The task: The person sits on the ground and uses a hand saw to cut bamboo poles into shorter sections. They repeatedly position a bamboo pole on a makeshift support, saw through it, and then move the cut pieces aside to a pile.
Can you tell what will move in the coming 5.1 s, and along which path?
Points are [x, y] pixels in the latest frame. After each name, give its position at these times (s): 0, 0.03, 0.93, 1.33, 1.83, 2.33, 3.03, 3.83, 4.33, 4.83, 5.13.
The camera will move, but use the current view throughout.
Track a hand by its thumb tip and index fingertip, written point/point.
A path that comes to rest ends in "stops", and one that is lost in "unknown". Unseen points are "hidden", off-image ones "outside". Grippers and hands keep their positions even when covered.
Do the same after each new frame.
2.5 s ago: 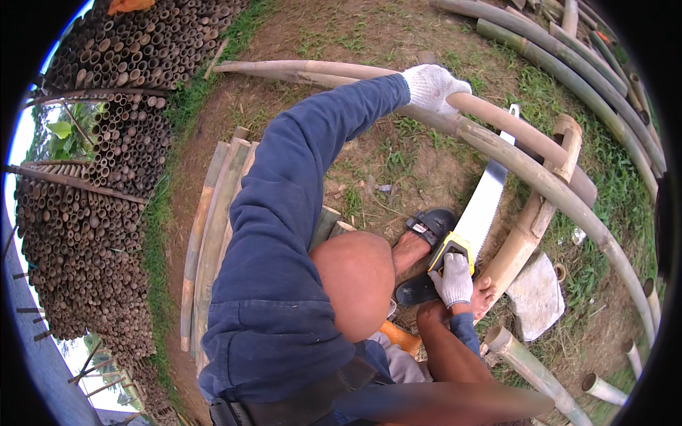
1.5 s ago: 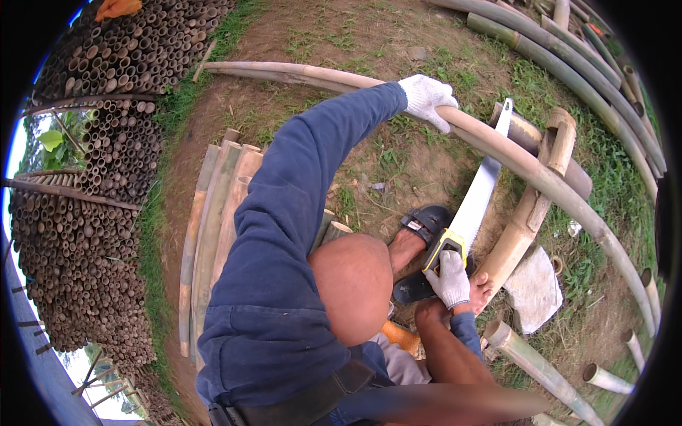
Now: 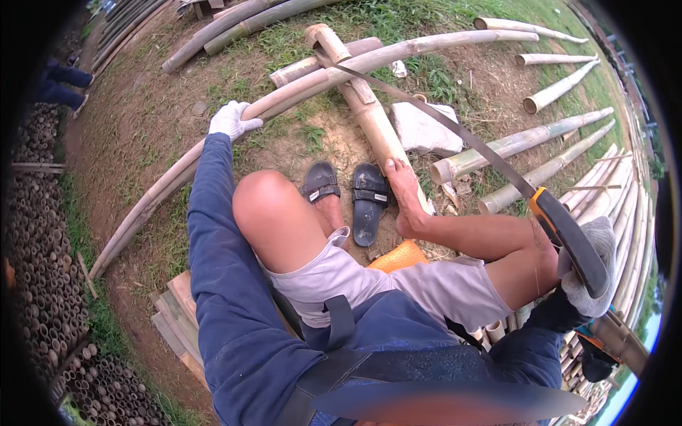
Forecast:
hand saw with yellow and black handle: [485, 149] [483, 147] [354, 98] [350, 108] [357, 118] [380, 108] [434, 135] [435, 136] [433, 95] [350, 90] [358, 108]
thin pale bamboo stick: [208, 142] [204, 144] [219, 133] [222, 131] [215, 134] [209, 138] [225, 209] [205, 148] [204, 143] [207, 140] [209, 139]
left hand: [260, 123]/[250, 108] [261, 123]/[250, 108] [260, 127]/[245, 110] [259, 127]/[245, 110] [260, 127]/[245, 110] [262, 125]/[246, 108] [288, 205]/[287, 191] [263, 125]/[255, 105] [264, 121]/[254, 102] stops
right hand: [565, 248]/[581, 225] [559, 259]/[574, 236] [358, 138]/[370, 125] [348, 153]/[361, 135] [392, 158]/[390, 141] [396, 164]/[408, 152] [398, 174]/[417, 157] [404, 175]/[419, 161] [419, 170]/[432, 152] [369, 141]/[371, 123] [376, 167]/[379, 145]

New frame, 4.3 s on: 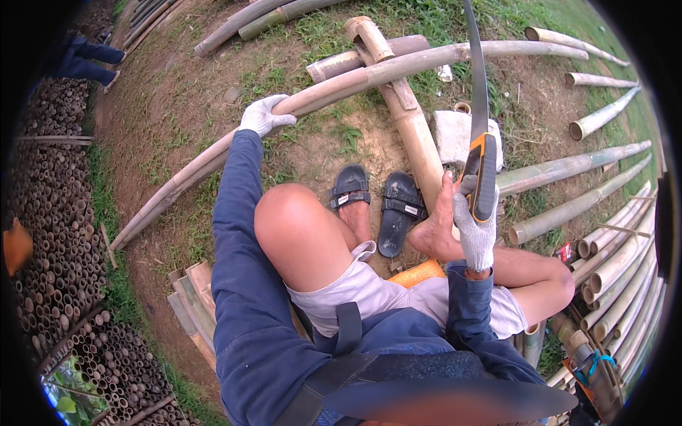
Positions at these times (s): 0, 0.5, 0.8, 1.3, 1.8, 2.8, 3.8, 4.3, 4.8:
hand saw with yellow and black handle: [480, 117] [390, 99] [397, 119] [415, 106] [476, 153] [468, 152] stops
thin pale bamboo stick: [232, 138] [236, 135] [238, 135] [239, 138] [246, 211] [225, 194] [477, 34] [478, 38] [468, 41]
left hand: [296, 120]/[288, 98] [299, 117]/[288, 98] [299, 117]/[287, 99] [298, 119]/[285, 99] [318, 198]/[311, 181] [174, 182]/[171, 177] [426, 53]/[408, 32] [468, 54]/[451, 37] [468, 55]/[453, 39]
right hand: [453, 199]/[470, 181] [405, 159]/[409, 138] [409, 187]/[415, 162] [412, 166]/[422, 155] [431, 191]/[451, 171] [352, 203]/[355, 185] [542, 283]/[572, 255] [522, 312]/[546, 276] [522, 355]/[573, 319]

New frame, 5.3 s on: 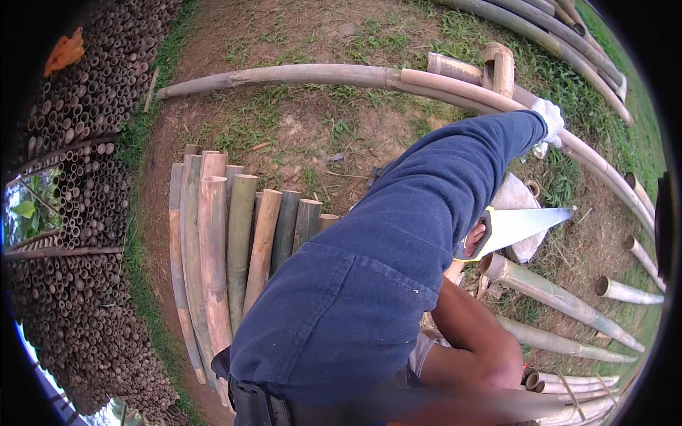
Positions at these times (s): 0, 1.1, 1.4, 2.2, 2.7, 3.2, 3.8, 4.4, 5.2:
hand saw with yellow and black handle: [509, 227] [518, 229] [513, 267] [376, 153] [385, 126] [392, 121] [401, 110] [431, 118] [439, 124]
thin pale bamboo stick: [565, 136] [538, 120] [519, 116] [501, 101] [487, 97] [501, 101] [553, 192] stops
long gray-green bamboo pole: [448, 96] [448, 96] [448, 96] [448, 96] [448, 96] [448, 96] [448, 96] [500, 111] [481, 101]
left hand: [558, 152]/[550, 127] [441, 94]/[453, 84] [421, 86]/[432, 79] [418, 82]/[428, 70] [416, 83]/[426, 71] [415, 83]/[425, 72] [384, 49]/[380, 26] [386, 91]/[393, 70] [402, 96]/[412, 74]
right hand: [493, 387]/[535, 374] [465, 226]/[492, 231] [483, 276]/[503, 275] [346, 228]/[363, 199] [353, 181]/[370, 163] [364, 174]/[383, 158] [376, 162]/[395, 154] [398, 174]/[418, 159] [415, 174]/[440, 163]

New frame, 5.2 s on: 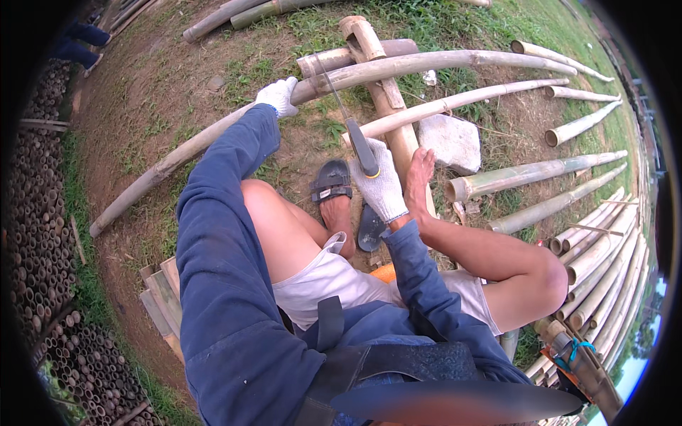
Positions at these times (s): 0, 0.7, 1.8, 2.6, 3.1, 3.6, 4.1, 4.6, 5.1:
hand saw with yellow and black handle: [343, 112] [348, 122] [333, 93] [360, 147] [359, 149] [335, 96] [340, 99] [330, 79] [356, 131]
long gray-green bamboo pole: [362, 72] [345, 77] [352, 74] [351, 74] [363, 70] [362, 70] [363, 67] [357, 71] [347, 75]
right hand: [350, 163]/[364, 141] [362, 191]/[373, 164] [345, 142]/[354, 121] [383, 235]/[392, 206] [377, 228]/[387, 198] [346, 152]/[357, 128] [352, 151]/[363, 127] [338, 123]/[349, 100] [373, 184]/[379, 158]

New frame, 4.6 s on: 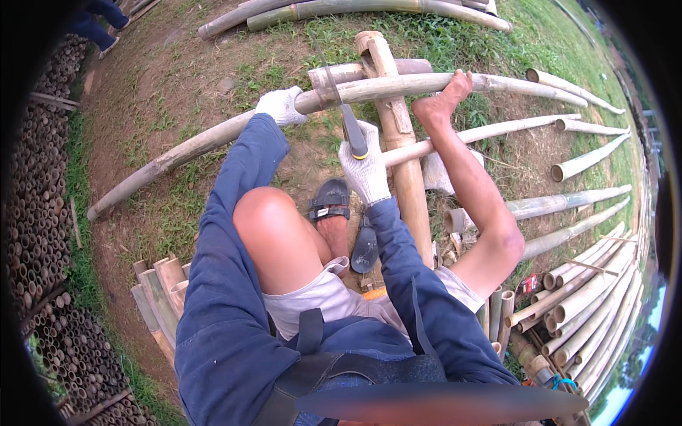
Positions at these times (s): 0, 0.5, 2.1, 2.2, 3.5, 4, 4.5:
hand saw with yellow and black handle: [339, 98] [359, 155] [359, 178] [366, 197] [366, 190] [358, 171] [340, 111]
long gray-green bamboo pole: [368, 89] [350, 92] [374, 89] [374, 88] [367, 85] [367, 87] [381, 86]
right hand: [343, 145]/[355, 122] [371, 210]/[380, 185] [370, 233]/[382, 207] [376, 254]/[387, 228] [379, 261]/[391, 234] [368, 233]/[380, 206] [345, 166]/[358, 144]

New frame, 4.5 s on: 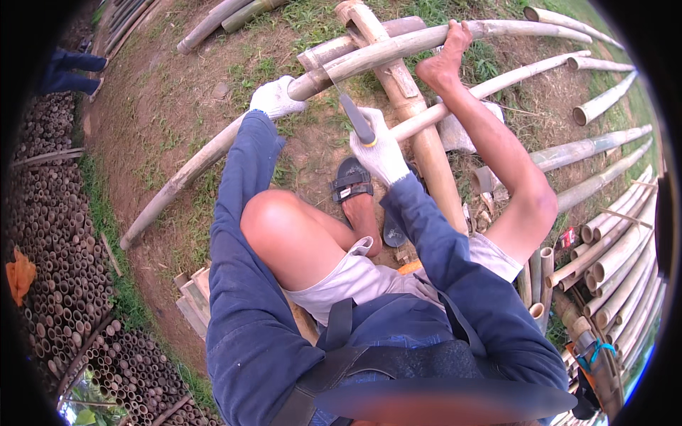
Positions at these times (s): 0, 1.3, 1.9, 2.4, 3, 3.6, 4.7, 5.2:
hand saw with yellow and black handle: [337, 91] [340, 97] [334, 88] [329, 76] [332, 86] [400, 135] [524, 227] [524, 227]
long gray-green bamboo pole: [368, 58] [370, 56] [411, 45] [422, 39] [418, 43] [443, 38] [527, 134] [513, 194]
short gray bamboo section: hidden hidden [193, 169] [197, 164] [199, 163] [197, 195] [244, 193] [244, 193]
left hand: [307, 105]/[295, 85] [319, 101]/[304, 68] [324, 92]/[310, 70] [322, 92]/[311, 70] [323, 96]/[311, 74] [316, 100]/[302, 77] [302, 166]/[303, 146] [223, 270]/[235, 261]
right hand: [356, 144]/[364, 119] [357, 147]/[366, 121] [352, 133]/[359, 110] [345, 118]/[352, 97] [348, 130]/[353, 109] [438, 213]/[449, 184] [445, 234]/[450, 222] [470, 84]/[446, 80]

